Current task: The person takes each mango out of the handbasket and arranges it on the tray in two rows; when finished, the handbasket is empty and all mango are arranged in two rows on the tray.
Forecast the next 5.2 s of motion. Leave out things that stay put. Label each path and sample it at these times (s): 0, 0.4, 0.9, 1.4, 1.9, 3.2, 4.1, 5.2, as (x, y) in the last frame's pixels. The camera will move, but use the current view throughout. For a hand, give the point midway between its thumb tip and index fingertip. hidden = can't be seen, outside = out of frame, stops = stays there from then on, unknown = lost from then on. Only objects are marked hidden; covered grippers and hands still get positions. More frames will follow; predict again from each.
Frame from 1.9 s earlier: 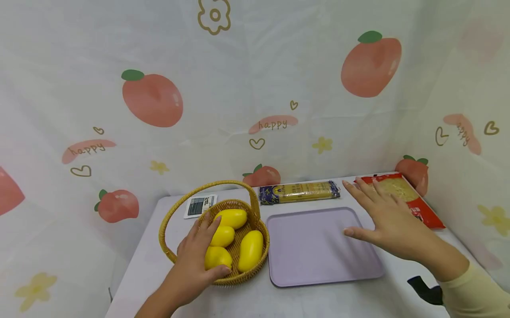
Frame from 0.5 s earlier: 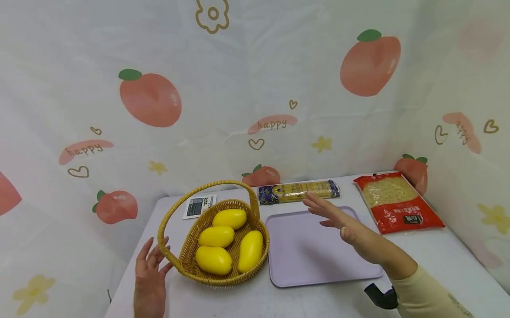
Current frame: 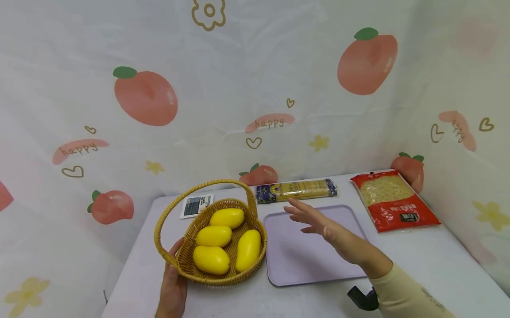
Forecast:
yellow mango: (249, 249) (249, 249) (249, 249) (249, 249) (237, 264) (231, 258) (259, 236) (302, 212)
left hand: (174, 247) (182, 248) (188, 252) stops
right hand: (301, 210) (288, 207) (260, 208) (239, 205) (222, 257) (226, 261) (253, 233) (299, 208)

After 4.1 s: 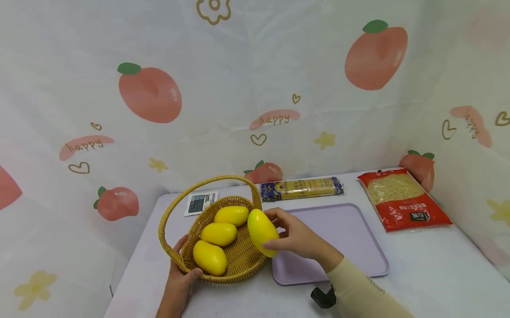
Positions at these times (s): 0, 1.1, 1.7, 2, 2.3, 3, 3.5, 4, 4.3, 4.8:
yellow mango: (264, 233) (308, 210) (306, 219) stops
right hand: (258, 231) (305, 206) (305, 217) (303, 219) (303, 219) (312, 203) (328, 188) (323, 189) (310, 197) (277, 219)

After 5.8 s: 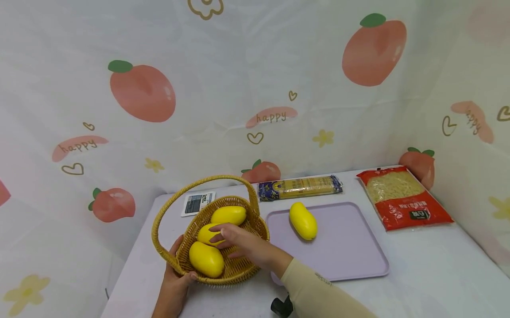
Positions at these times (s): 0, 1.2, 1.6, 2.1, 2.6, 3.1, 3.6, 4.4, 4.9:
yellow mango: (206, 260) (205, 263) (210, 266) (208, 262) (208, 248) (207, 255) (230, 263) (281, 253) (302, 230)
right hand: (211, 231) (194, 254) (197, 260) (201, 257) (201, 246) (202, 251) (225, 260) (277, 249) (299, 227)

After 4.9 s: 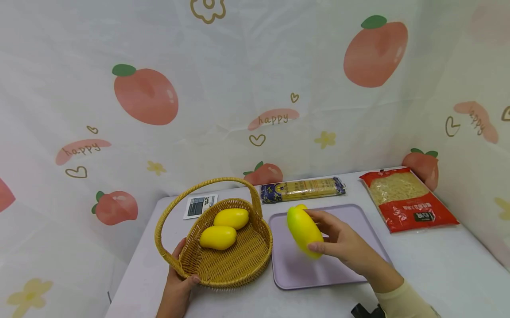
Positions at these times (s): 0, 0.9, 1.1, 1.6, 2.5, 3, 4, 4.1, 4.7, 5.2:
yellow mango: (305, 232) (335, 209) (339, 210) (341, 217) (337, 217) stops
right hand: (302, 229) (334, 206) (338, 206) (340, 214) (337, 218) (337, 216) (340, 198) (339, 199) (314, 213) (286, 232)

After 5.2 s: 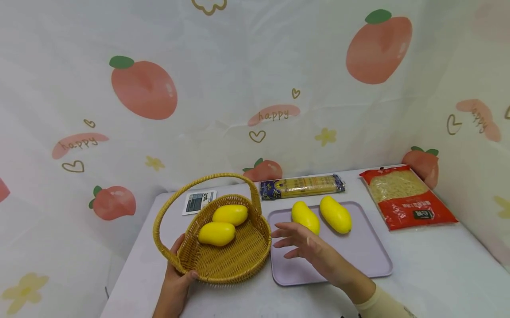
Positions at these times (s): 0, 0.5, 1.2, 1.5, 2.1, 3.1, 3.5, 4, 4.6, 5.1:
yellow mango: (217, 233) (217, 233) (217, 233) (217, 233) (212, 248) (211, 261) (212, 258) (212, 242) (215, 240) (238, 238)
right hand: (286, 229) (256, 219) (226, 209) (214, 218) (208, 249) (208, 264) (211, 260) (210, 244) (215, 241) (237, 240)

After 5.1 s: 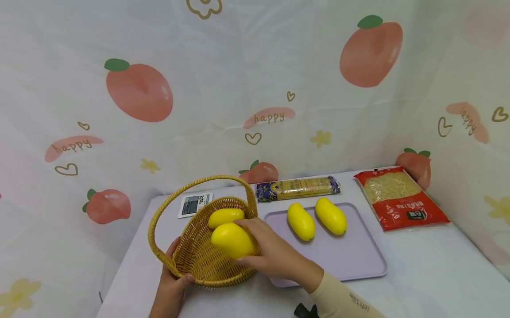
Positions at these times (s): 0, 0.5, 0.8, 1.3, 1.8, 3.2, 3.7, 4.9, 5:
yellow mango: (234, 240) (262, 250) (278, 255) (297, 257) (304, 256) (302, 259) stops
right hand: (233, 242) (259, 253) (274, 256) (295, 259) (302, 259) (305, 259) (306, 263) (312, 227) (312, 221)

